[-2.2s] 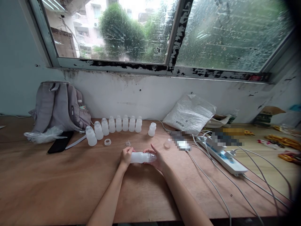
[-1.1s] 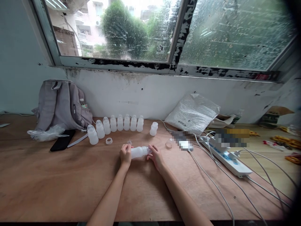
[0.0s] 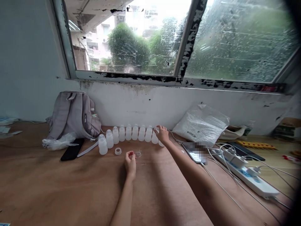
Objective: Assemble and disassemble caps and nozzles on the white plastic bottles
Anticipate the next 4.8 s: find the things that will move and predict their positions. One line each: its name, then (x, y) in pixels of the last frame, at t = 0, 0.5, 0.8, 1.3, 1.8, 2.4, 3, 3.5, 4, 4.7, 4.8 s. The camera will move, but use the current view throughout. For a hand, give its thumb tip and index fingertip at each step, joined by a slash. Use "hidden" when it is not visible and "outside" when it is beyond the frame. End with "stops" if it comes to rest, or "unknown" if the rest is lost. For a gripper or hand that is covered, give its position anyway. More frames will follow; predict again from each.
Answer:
white screw collar ring: (118, 151) (118, 151) (118, 151) (137, 158) (149, 160) (150, 161) (151, 162) (152, 163) (153, 165) stops
clear silicone nozzle: (139, 154) (139, 154) (139, 155) (157, 159) (156, 161) (154, 162) (152, 162) (153, 163) (154, 165) stops
left hand: (134, 154)/(133, 153) (130, 154)/(130, 153) (128, 153)/(127, 151) (138, 159)/(138, 152) (151, 163)/(150, 162) (151, 158)/(149, 160) (151, 159)/(150, 159) (154, 162)/(153, 160) (154, 171)/(156, 161) stops
right hand: (156, 130)/(156, 127) (154, 138)/(152, 135) (140, 154)/(141, 152) (157, 161)/(158, 158) (155, 162)/(156, 159) (155, 164)/(154, 160) (157, 163)/(154, 159) (155, 163)/(154, 161) (157, 165)/(157, 164) stops

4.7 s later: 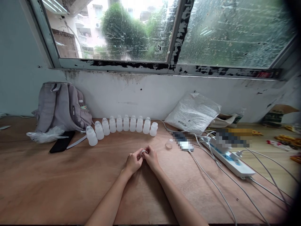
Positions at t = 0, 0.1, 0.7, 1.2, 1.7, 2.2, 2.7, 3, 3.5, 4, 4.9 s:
white plastic baby bottle: (154, 129) (154, 129) (154, 129) (154, 129) (154, 129) (153, 129) (142, 144) (137, 150) stops
white screw collar ring: (142, 153) (142, 153) (138, 151) (135, 151) (132, 151) (131, 150) (130, 148) (126, 145) stops
clear silicone nozzle: (143, 153) (143, 153) (138, 151) (136, 151) (133, 151) (132, 150) (131, 148) hidden hidden hidden hidden
left hand: (143, 158)/(144, 149) (143, 158)/(144, 148) (139, 152)/(140, 148) (137, 147)/(138, 145) (134, 148)/(132, 143) (132, 148)/(131, 142) (128, 144)/(127, 141) (125, 142)/(123, 140) (128, 143)/(128, 142) (127, 143)/(127, 141) (127, 143)/(124, 140)
right hand: (145, 152)/(145, 152) (145, 152)/(145, 152) (141, 152)/(140, 150) (142, 149)/(138, 148) (151, 136)/(157, 132) (151, 131)/(155, 130) (142, 149)/(144, 144) (139, 155)/(141, 148) (139, 154)/(140, 146) stops

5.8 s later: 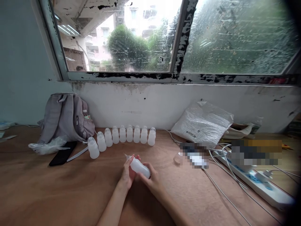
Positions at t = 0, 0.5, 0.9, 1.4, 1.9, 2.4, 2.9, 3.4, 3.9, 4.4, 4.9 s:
white plastic baby bottle: (141, 168) (139, 176) (141, 166) (140, 166) (144, 168) (145, 170) stops
white screw collar ring: (131, 161) (130, 165) (137, 153) (144, 155) (151, 163) (153, 167) (153, 166) (152, 165) stops
clear silicone nozzle: (127, 156) (125, 160) (136, 148) (147, 151) (155, 160) (157, 164) (158, 165) (157, 163) (155, 161) stops
clear dome cap: (178, 159) (178, 159) (178, 159) (176, 157) (160, 159) (158, 164) (159, 165) (159, 163) (158, 160) (158, 158) (155, 161)
left hand: (133, 156)/(135, 156) (133, 160)/(133, 161) (140, 160)/(143, 159) (143, 163)/(140, 157) (147, 168)/(145, 162) (148, 170)/(146, 165) (146, 168)/(146, 166) (145, 166)/(145, 166) stops
right hand: (140, 173)/(140, 166) (136, 178)/(137, 176) (146, 163)/(141, 163) (174, 156)/(177, 151) (164, 154)/(164, 158) (159, 155)/(164, 164) (161, 155)/(160, 164) (161, 157)/(161, 163) (164, 155)/(163, 160) (164, 157)/(163, 155) (157, 162)/(156, 155)

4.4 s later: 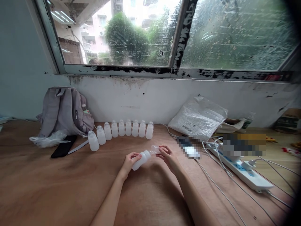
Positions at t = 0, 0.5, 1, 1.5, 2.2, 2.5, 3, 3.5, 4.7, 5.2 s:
white plastic baby bottle: (150, 131) (150, 131) (150, 131) (150, 131) (150, 131) (150, 131) (150, 131) (150, 131) (148, 132) (156, 134)
white plastic baby bottle: (141, 161) (142, 161) (142, 163) (141, 161) (158, 136) (158, 135) (162, 135) stops
white screw collar ring: (147, 155) (148, 155) (148, 157) (146, 156) (161, 130) (160, 130) (164, 131) stops
clear dome cap: (155, 150) (152, 153) (150, 156) (148, 155) (162, 128) (161, 127) (165, 128) stops
left hand: (141, 155)/(141, 156) (142, 156)/(142, 157) (143, 159)/(141, 161) (142, 157)/(139, 159) (132, 153)/(130, 149) (132, 153)/(131, 150) (132, 154)/(131, 150) (129, 153)/(128, 149) (130, 153)/(131, 152) (129, 153)/(131, 152)
right hand: (161, 149)/(160, 147) (154, 153)/(153, 147) (153, 155)/(151, 150) (150, 154)/(149, 149) (159, 132)/(162, 127) (158, 135)/(161, 130) (160, 141)/(164, 139) (163, 146)/(169, 141) (150, 128)/(150, 123) (156, 128)/(157, 124)

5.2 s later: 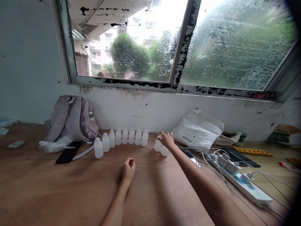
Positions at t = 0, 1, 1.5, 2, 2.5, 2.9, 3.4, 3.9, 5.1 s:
white plastic baby bottle: (125, 136) (125, 136) (125, 136) (125, 136) (125, 136) (125, 136) (125, 136) (125, 136) (132, 137)
white plastic baby bottle: (132, 136) (132, 136) (132, 136) (132, 136) (132, 136) (132, 136) (132, 136) (132, 136) (138, 137)
white plastic baby bottle: (138, 137) (138, 137) (138, 137) (143, 138) stops
white plastic baby bottle: (144, 138) (144, 138) (144, 139) (149, 142) (150, 143) (150, 142) (151, 140) stops
left hand: (133, 162)/(135, 161) (107, 151)/(98, 145) (105, 149)/(96, 144) (104, 149)/(98, 145) (105, 149)/(99, 146) (104, 149)/(99, 146) (105, 148)/(98, 146) (105, 149)/(98, 145) (136, 131)/(135, 128)
right hand: (159, 137)/(159, 134) (153, 134)/(154, 129) (138, 133)/(139, 129) (144, 134)/(144, 130) (147, 137)/(146, 131) (145, 135)/(146, 131) (150, 137)/(147, 129) (150, 137)/(148, 130) (138, 132)/(139, 128)

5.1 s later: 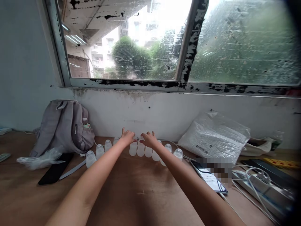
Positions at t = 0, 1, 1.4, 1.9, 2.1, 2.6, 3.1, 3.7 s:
white plastic baby bottle: (91, 159) (91, 159) (91, 159) (91, 159) (91, 159) (91, 159) (92, 164) (157, 208)
white plastic baby bottle: (100, 153) (100, 153) (100, 153) (100, 153) (102, 158) (108, 154) stops
white plastic baby bottle: (108, 147) (115, 149) stops
white plastic baby bottle: (116, 142) (123, 148) stops
clear dome cap: (90, 154) hidden hidden hidden hidden hidden (91, 154) (168, 198)
left hand: (138, 140)/(136, 136) (118, 142)/(117, 139) (117, 141)/(117, 137) (108, 155)/(107, 142) (106, 155)/(106, 146) (109, 146)/(105, 135) (101, 167)/(97, 163) (149, 214)/(150, 198)
right hand: (140, 141)/(141, 136) (121, 141)/(121, 135) (124, 141)/(124, 135) (129, 146)/(128, 138) (144, 172)/(142, 163) (163, 187)/(162, 180) (163, 191)/(161, 183) (166, 190)/(165, 192)

